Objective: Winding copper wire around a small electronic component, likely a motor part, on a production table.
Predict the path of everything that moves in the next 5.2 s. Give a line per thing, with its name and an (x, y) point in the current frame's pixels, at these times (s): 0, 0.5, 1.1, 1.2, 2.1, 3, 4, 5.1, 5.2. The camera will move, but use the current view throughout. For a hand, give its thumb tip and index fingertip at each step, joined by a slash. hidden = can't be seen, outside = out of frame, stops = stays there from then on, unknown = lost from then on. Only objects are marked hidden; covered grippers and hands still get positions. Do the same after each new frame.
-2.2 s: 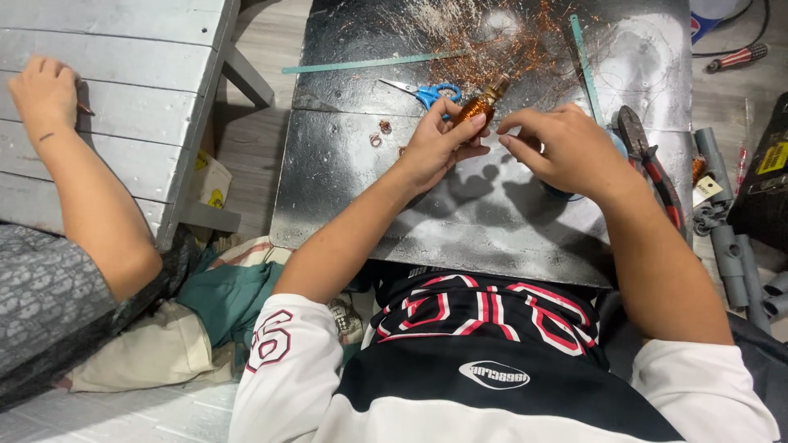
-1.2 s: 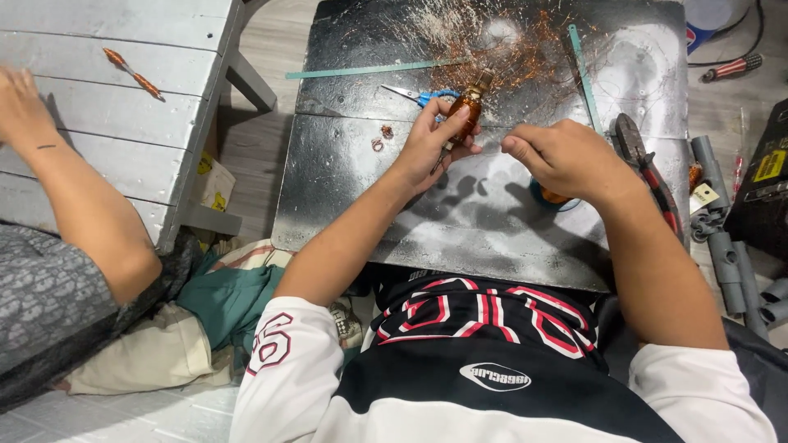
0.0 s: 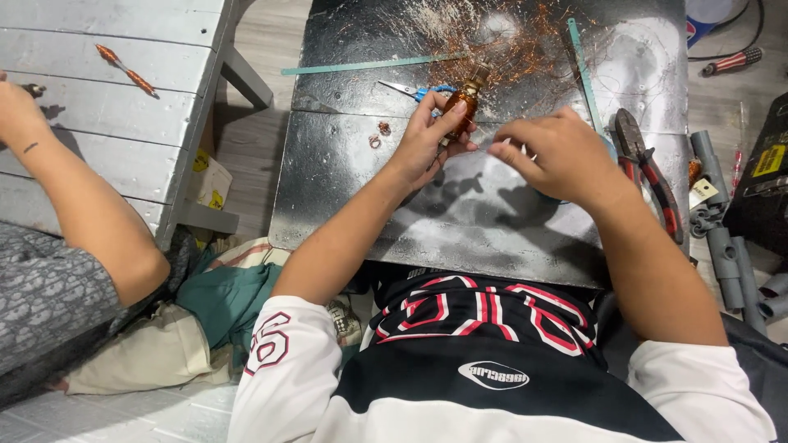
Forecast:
copper-wound motor armature: (459, 111) (466, 113) (468, 109) (469, 109) (474, 118) (464, 117) stops
left hand: (461, 101)/(454, 109) (465, 104)/(460, 112) (472, 109)/(469, 108) (471, 107)/(473, 105) (476, 116)/(469, 119) (461, 101)/(464, 111) stops
right hand: (497, 145)/(501, 139) (513, 129)/(509, 121) (514, 131)/(506, 121) (511, 132)/(504, 122) (508, 139)/(503, 127) (524, 104)/(534, 138) (522, 110)/(535, 141) (508, 127)/(521, 146) (513, 124)/(522, 147)

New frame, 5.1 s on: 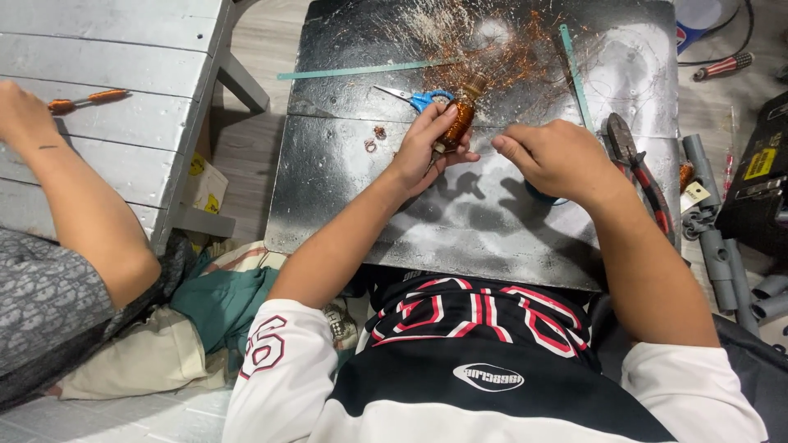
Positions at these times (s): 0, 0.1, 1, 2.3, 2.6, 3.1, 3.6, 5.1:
left hand: (451, 105)/(457, 113) (451, 105)/(457, 113) (449, 106)/(455, 116) (452, 106)/(458, 118) (451, 104)/(461, 115) (452, 105)/(470, 117) (464, 116)/(456, 120) (455, 111)/(465, 119)
right hand: (501, 134)/(514, 152) (505, 131)/(514, 153) (501, 134)/(517, 155) (504, 126)/(523, 157) (506, 118)/(529, 153) (499, 149)/(500, 147) (498, 144)/(500, 148) (502, 157)/(498, 150)

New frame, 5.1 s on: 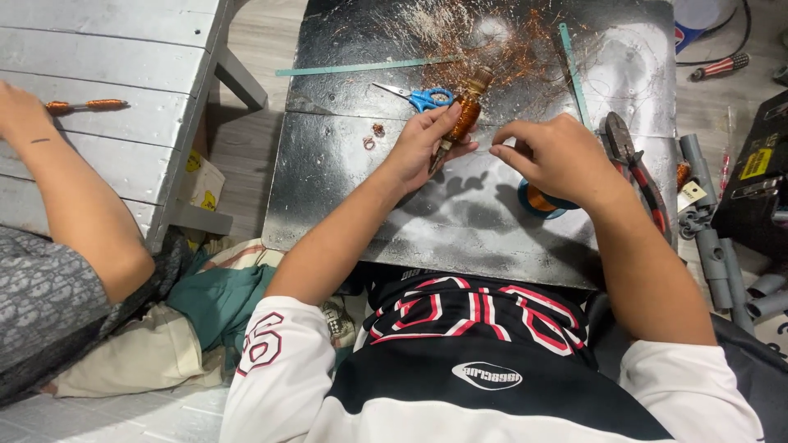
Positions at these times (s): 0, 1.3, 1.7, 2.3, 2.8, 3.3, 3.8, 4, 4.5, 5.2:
left hand: (457, 103)/(467, 111) (463, 105)/(462, 112) (468, 110)/(456, 113) (465, 106)/(455, 112) (465, 105)/(454, 112) (467, 104)/(457, 111) (477, 122)/(458, 116) (476, 117)/(463, 113) (469, 109)/(469, 107) (468, 106)/(465, 107)
right hand: (504, 150)/(500, 143) (503, 122)/(512, 142) (509, 103)/(522, 135) (507, 116)/(520, 143) (505, 124)/(510, 139) (506, 125)/(510, 135) (516, 112)/(524, 127) (526, 105)/(534, 124) (499, 140)/(498, 135) (525, 111)/(536, 129)

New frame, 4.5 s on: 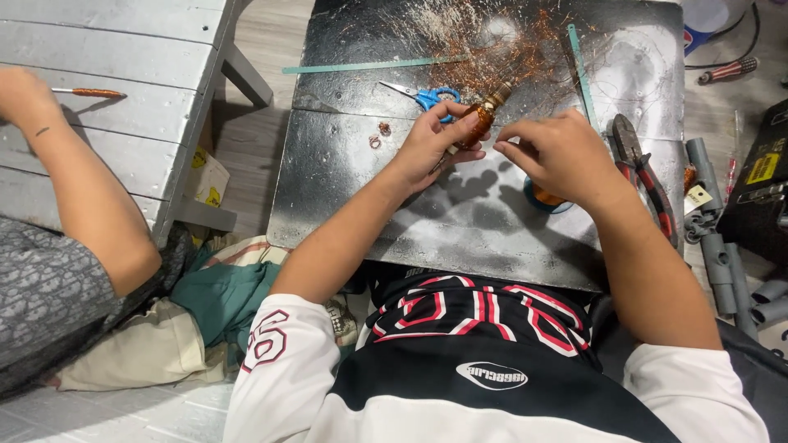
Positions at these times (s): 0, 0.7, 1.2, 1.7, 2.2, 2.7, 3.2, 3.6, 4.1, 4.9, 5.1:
left hand: (475, 115)/(474, 113) (473, 111)/(470, 113) (477, 121)/(468, 117) (479, 122)/(476, 116) (479, 124)/(465, 124) (479, 121)/(475, 120) (472, 113)/(474, 114) (460, 101)/(468, 98) (473, 112)/(463, 95) (466, 107)/(463, 114) (463, 108)/(461, 116)
right hand: (504, 146)/(503, 140) (530, 117)/(540, 135) (507, 152)/(500, 144) (505, 155)/(500, 146) (504, 154)/(502, 154) (507, 143)/(511, 152) (503, 141)/(511, 153) (514, 125)/(522, 149) (521, 115)/(535, 139) (504, 141)/(505, 142) (505, 141)/(508, 150)

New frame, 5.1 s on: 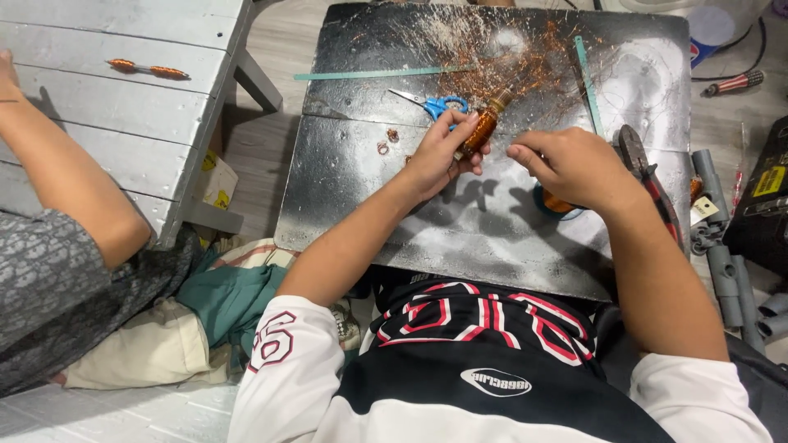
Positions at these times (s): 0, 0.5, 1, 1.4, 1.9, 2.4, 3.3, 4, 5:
left hand: (474, 115)/(472, 123) (480, 119)/(472, 119) (480, 123)/(477, 115) (480, 114)/(480, 104) (482, 121)/(469, 112) (470, 109)/(467, 115) (480, 120)/(462, 119) (487, 132)/(468, 122) (474, 119)/(470, 128)
right hand: (516, 148)/(519, 157) (534, 124)/(545, 156) (532, 126)/(545, 155) (512, 155)/(514, 157) (516, 156)/(515, 157) (533, 128)/(544, 149) (510, 145)/(512, 147) (520, 154)/(516, 147) (523, 142)/(529, 145)

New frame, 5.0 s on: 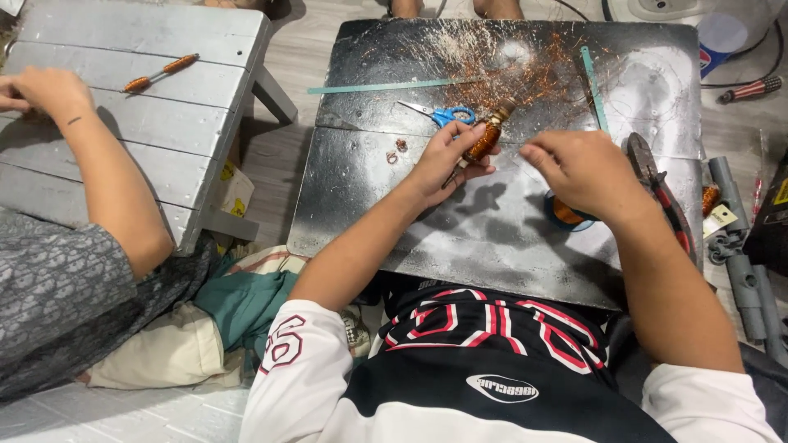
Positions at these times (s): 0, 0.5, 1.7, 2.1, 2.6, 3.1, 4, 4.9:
right hand: (526, 151)/(533, 154) (520, 162)/(521, 157) (524, 159)/(526, 169) (521, 160)/(525, 168) (517, 158)/(518, 162) (510, 169)/(505, 163) (546, 150)/(550, 147) (519, 173)/(518, 170)

